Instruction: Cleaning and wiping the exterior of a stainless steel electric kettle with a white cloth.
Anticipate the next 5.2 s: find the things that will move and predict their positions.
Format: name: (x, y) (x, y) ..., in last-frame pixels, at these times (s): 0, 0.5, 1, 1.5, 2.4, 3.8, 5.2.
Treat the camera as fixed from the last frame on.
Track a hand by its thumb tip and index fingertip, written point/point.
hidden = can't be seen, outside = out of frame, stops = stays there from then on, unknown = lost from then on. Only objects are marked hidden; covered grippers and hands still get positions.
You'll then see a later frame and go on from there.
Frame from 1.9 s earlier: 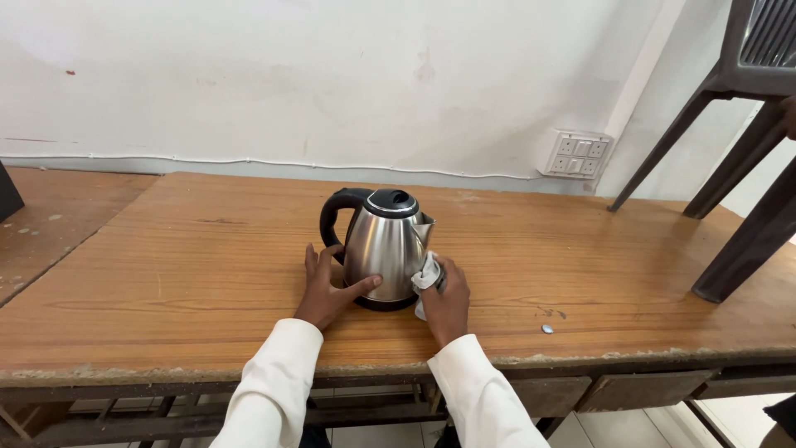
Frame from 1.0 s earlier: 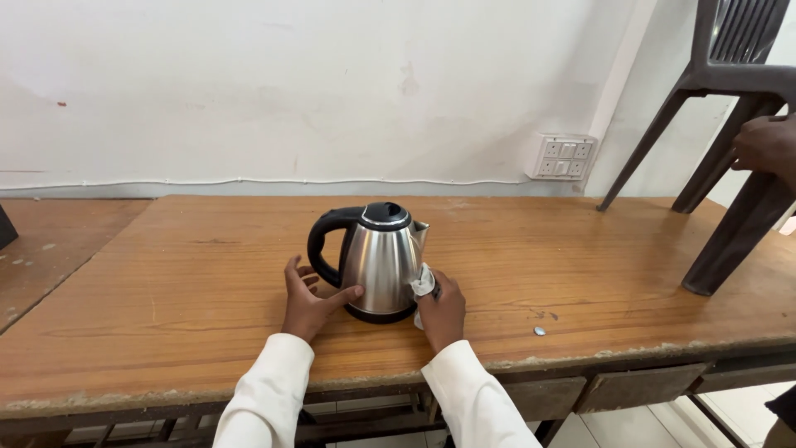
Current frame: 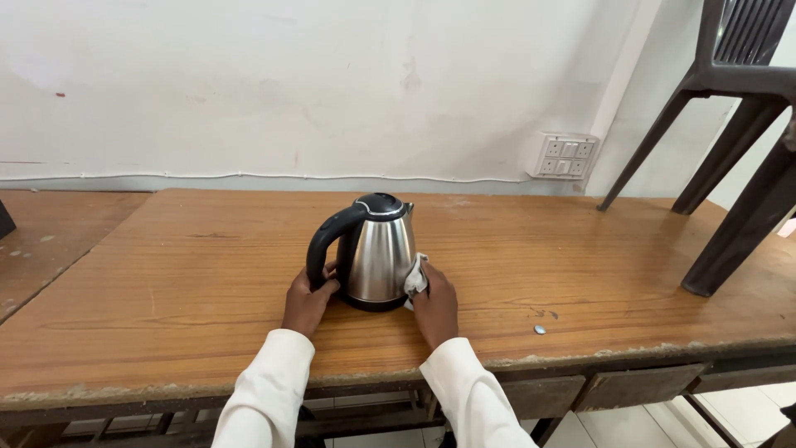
stainless steel electric kettle: (374, 253) (375, 260) (374, 260) (375, 258) (375, 254) (383, 245) (392, 249)
white cloth: (415, 279) (419, 279) (417, 273) (406, 267) (411, 259) (376, 260) (362, 292)
right hand: (421, 289)/(422, 262) (422, 279)/(423, 257) (417, 274)/(418, 250) (408, 273)/(412, 243) (420, 269)/(416, 239) (375, 276)/(366, 260) (361, 303)/(355, 302)

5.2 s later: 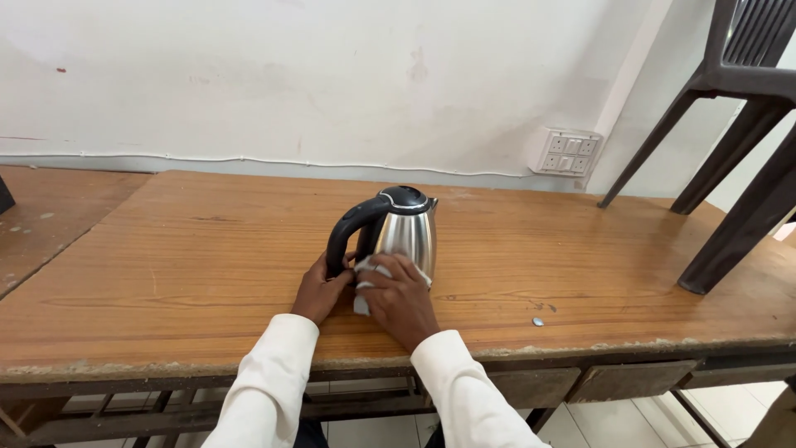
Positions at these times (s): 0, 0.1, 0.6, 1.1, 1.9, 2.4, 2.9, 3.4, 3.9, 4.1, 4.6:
white cloth: (368, 280) (377, 264) (380, 276) (390, 269) (393, 273) (402, 280) (435, 260) (405, 252) (420, 255) (369, 279) (379, 281)
right hand: (367, 291)/(361, 290) (376, 270)/(369, 262) (392, 266)/(387, 256) (408, 262)/(408, 247) (410, 267)/(407, 255) (411, 263)/(409, 260) (428, 265)/(441, 252) (412, 272)/(421, 242) (421, 260)/(433, 248) (383, 296)/(374, 277) (395, 291)/(383, 286)

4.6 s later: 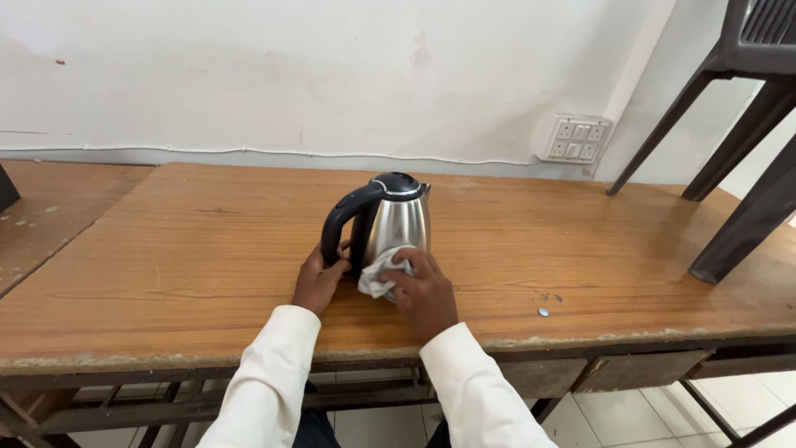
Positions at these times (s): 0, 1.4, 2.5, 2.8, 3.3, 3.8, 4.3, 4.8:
stainless steel electric kettle: (392, 228) (389, 229) (386, 233) (386, 231) (384, 232) (387, 231) (392, 221) (407, 220)
white cloth: (383, 273) (406, 259) (419, 242) (421, 238) (420, 239) (422, 235) (413, 244) (409, 260)
left hand: (346, 260)/(343, 256) (348, 260)/(345, 255) (346, 260)/(343, 255) (345, 258)/(343, 253) (346, 258)/(345, 252) (347, 259)/(344, 254) (355, 261)/(354, 250) (379, 276)/(374, 251)
right hand: (399, 284)/(386, 278) (393, 268)/(400, 238) (414, 260)/(417, 225) (416, 259)/(415, 226) (403, 272)/(400, 233) (425, 259)/(411, 229) (403, 278)/(382, 265) (400, 269)/(405, 250)

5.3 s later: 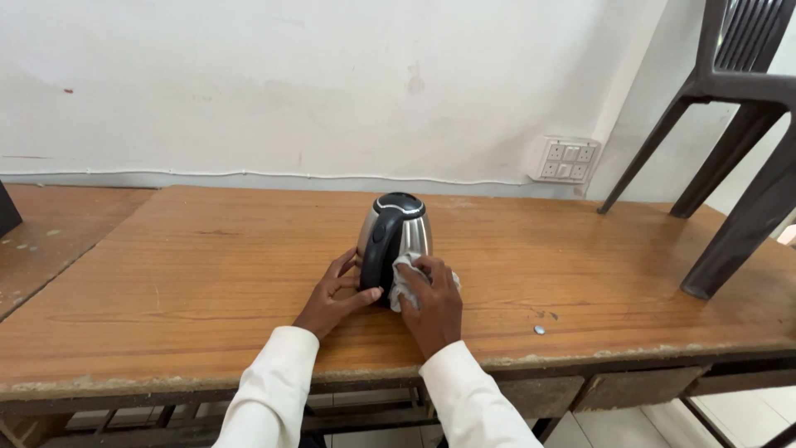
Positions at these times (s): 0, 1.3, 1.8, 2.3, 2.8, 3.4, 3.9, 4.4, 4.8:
stainless steel electric kettle: (396, 245) (392, 242) (385, 243) (382, 246) (372, 265) (380, 265) stops
white cloth: (407, 279) (406, 270) (406, 269) (425, 278) (425, 286) (469, 262) (428, 282) (429, 281) (432, 266)
left hand: (377, 293)/(377, 283) (360, 272)/(366, 263) (371, 289)/(375, 294) (364, 283)/(367, 285) (323, 253)/(330, 251) (383, 322)/(349, 247) (387, 334)/(348, 245) (385, 329)/(347, 247) (389, 326)/(343, 250)
right hand: (404, 297)/(400, 264) (403, 292)/(392, 258) (412, 289)/(398, 257) (399, 280)/(417, 248) (456, 260)/(429, 266) (469, 258)/(468, 254) (428, 273)/(424, 269) (420, 275)/(423, 259) (421, 269)/(424, 249)

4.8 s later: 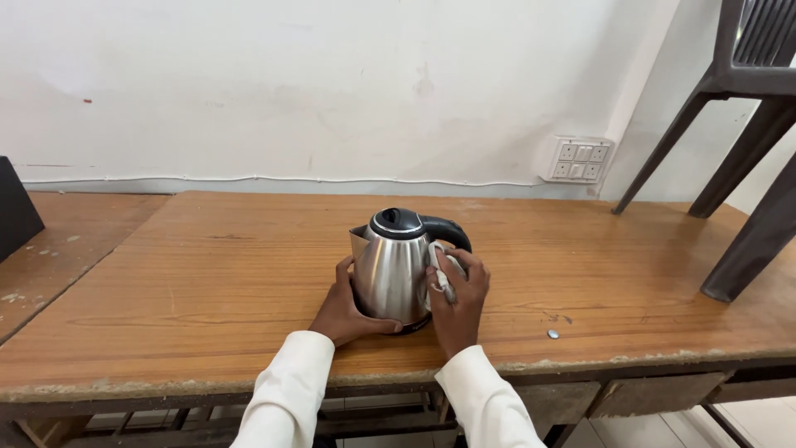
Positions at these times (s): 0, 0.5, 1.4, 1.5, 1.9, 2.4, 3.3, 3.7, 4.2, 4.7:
white cloth: (442, 270) (438, 273) (425, 297) (422, 301) (424, 299) (425, 299) (428, 285) (440, 272) (442, 278) (436, 289)
right hand: (431, 272)/(434, 252) (429, 283)/(425, 262) (406, 302)/(404, 290) (414, 296)/(413, 283) (420, 293)/(416, 274) (428, 297)/(421, 274) (426, 301)/(409, 270) (445, 303)/(430, 249) (424, 284)/(451, 251) (424, 284)/(438, 256)

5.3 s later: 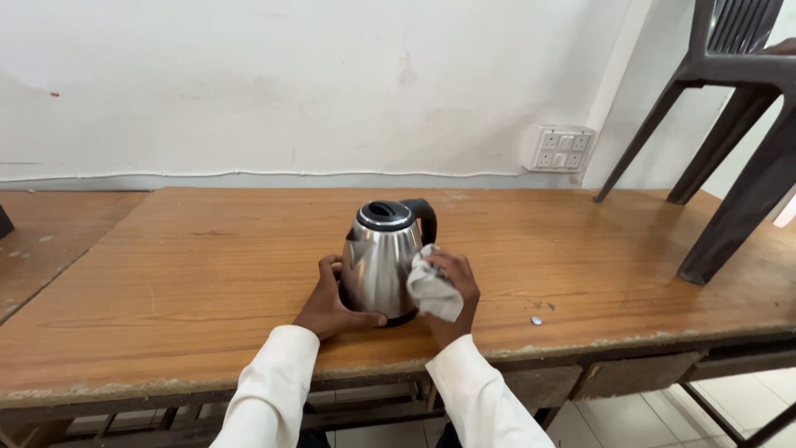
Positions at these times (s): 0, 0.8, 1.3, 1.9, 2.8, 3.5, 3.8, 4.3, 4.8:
stainless steel electric kettle: (382, 263) (395, 247) (383, 266) stops
white cloth: (432, 285) (451, 265) (450, 277) (419, 298) (447, 284) (427, 290) (421, 296) (427, 284) (421, 285)
right hand: (417, 280)/(428, 258) (438, 260)/(433, 260) (431, 263)/(433, 252) (404, 288)/(413, 269) (428, 278)/(436, 272) (413, 282)/(416, 259) (402, 295)/(400, 276) (408, 286)/(409, 275) (407, 279)/(413, 250)

